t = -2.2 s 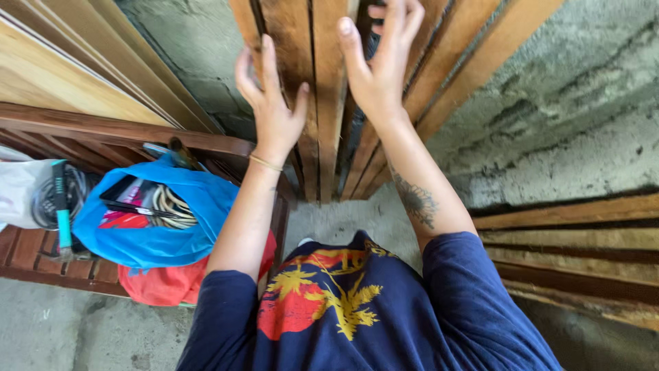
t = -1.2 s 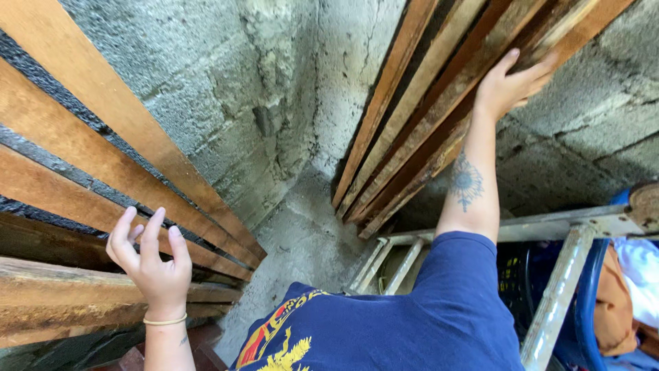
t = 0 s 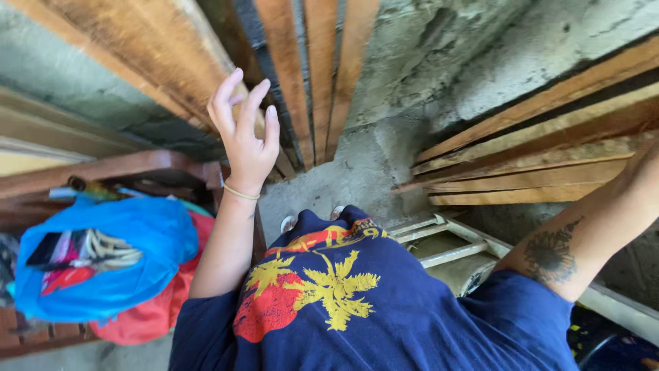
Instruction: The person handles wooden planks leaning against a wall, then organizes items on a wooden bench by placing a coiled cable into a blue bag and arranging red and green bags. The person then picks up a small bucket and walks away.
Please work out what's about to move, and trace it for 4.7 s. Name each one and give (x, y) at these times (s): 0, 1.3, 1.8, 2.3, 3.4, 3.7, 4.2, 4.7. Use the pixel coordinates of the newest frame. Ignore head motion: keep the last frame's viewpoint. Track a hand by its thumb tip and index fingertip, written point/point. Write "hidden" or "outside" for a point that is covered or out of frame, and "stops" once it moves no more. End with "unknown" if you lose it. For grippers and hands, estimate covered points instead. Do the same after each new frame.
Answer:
dark weathered wooden plank: (535, 155) (271, 79) (239, 62) (239, 44) (275, 82) stops
thick mottled wooden plank: (561, 158) (561, 158) (561, 158) (561, 158) (561, 158) (586, 137) (615, 145) (560, 163)
left hand: (271, 108)/(267, 84) (199, 120)/(181, 98) (204, 119)/(188, 97) (221, 124)/(207, 101) (390, 57)/(410, 11) (431, 85)/(461, 46) (412, 95)/(433, 58) (376, 95)/(391, 59)
right hand: (647, 101)/(643, 107) outside outside outside outside outside outside outside

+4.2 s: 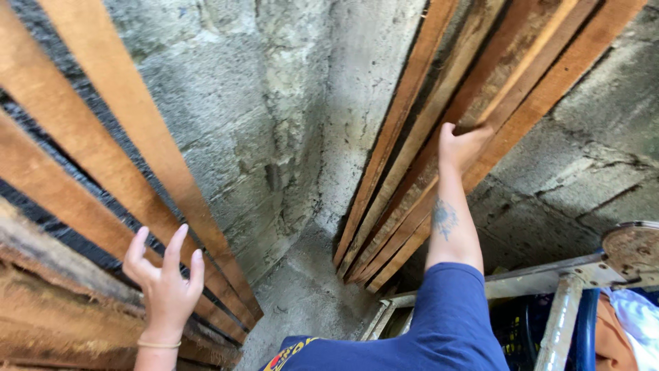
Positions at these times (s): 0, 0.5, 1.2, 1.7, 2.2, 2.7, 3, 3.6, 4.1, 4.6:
thick mottled wooden plank: (453, 144) (387, 199) (167, 243) (142, 242) (118, 240) (97, 238) (83, 235) outside outside (5, 215)
left hand: (199, 251)/(184, 226) (180, 266)/(163, 244) (79, 302)/(37, 299) (46, 326)/outside (60, 316)/(16, 318) (94, 302)/(61, 290) (95, 302)/(56, 287) (105, 273)/(51, 250) (124, 263)/(83, 235) (145, 259)/(111, 227)
right hand: (454, 122)/(484, 120) (436, 135)/(473, 126) (279, 111)/(283, 124) unknown

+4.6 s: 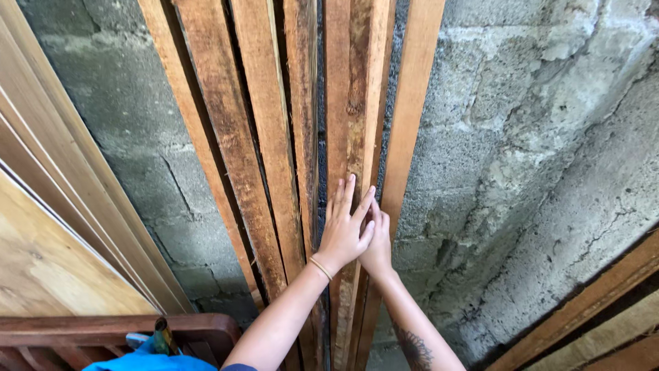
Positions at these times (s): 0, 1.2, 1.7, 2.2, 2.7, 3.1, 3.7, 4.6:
thick mottled wooden plank: (362, 144) (364, 174) stops
orange-brown wooden plank with string: (582, 307) (582, 307) (582, 307) (582, 307) (649, 232) (626, 215) (519, 206) (299, 205)
left hand: (372, 223)/(372, 187) (388, 223)/(398, 206) (390, 224)/(399, 210) (379, 231)/(390, 218) (372, 245)/(380, 229) (371, 236)/(380, 220) (359, 241)/(363, 227) (307, 280)/(296, 266)
right hand: (354, 227)/(375, 197) outside outside outside outside outside (631, 133)/(617, 126) (344, 169)/(361, 134)

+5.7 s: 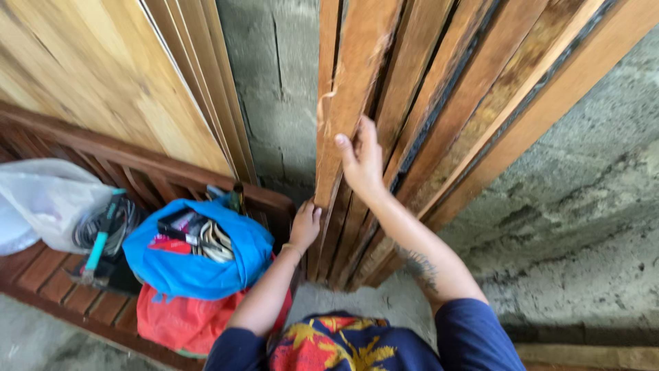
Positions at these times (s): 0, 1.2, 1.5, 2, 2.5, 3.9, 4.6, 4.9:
orange-brown wooden plank with string: (345, 113) (309, 55) (306, 70) (310, 103) (310, 103) (310, 103) hidden hidden
left hand: (319, 209)/(316, 197) (321, 187)/(295, 170) (321, 190)/(295, 173) (326, 184)/(287, 161) (323, 155)/(296, 132) (423, 268)/(435, 241) (454, 257)/(467, 244) (456, 268)/(468, 255)
right hand: (339, 137)/(352, 115) (305, 121)/(328, 90) (330, 156)/(339, 131) (361, 170)/(366, 151) (373, 180)/(374, 168) (485, 236)/(445, 208) outside outside

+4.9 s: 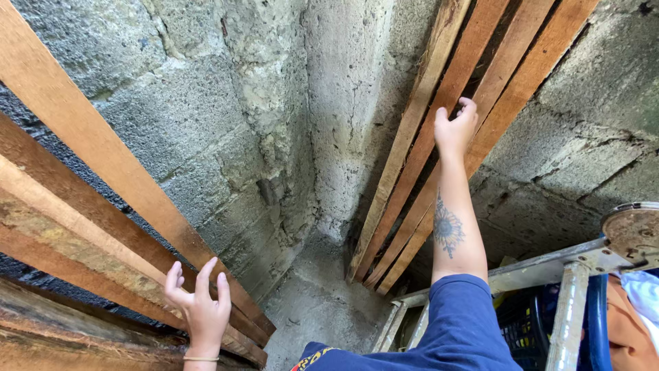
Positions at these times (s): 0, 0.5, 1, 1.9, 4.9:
pale yellowish wooden plank: (410, 124) (410, 124) (410, 124) (425, 137) hidden
left hand: (223, 277)/(213, 262) (217, 278)/(211, 266) (222, 285)/(218, 274) (217, 309)/(216, 297) (158, 366)/(152, 358)
right hand: (443, 110)/(462, 101) (493, 117)/(507, 104) (475, 112)/(480, 104) (441, 81)/(440, 68) unknown

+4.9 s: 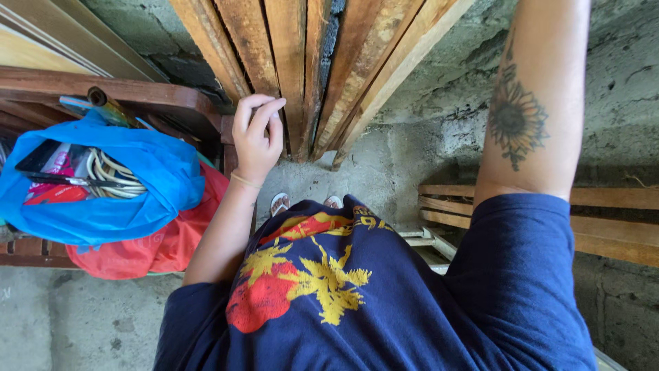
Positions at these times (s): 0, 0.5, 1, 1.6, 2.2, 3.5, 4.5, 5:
pale yellowish wooden plank: hidden hidden (454, 21) outside stops
smooth reddish wooden plank: (608, 198) (608, 198) (608, 198) (608, 198) (608, 198) outside (583, 105) hidden
left hand: (274, 111)/(280, 100) (289, 116)/(296, 107) (289, 114)/(295, 104) (292, 112)/(300, 103) (404, 148)/(437, 124) (380, 170)/(399, 151) (392, 159)/(408, 146) (436, 171)/(435, 112)

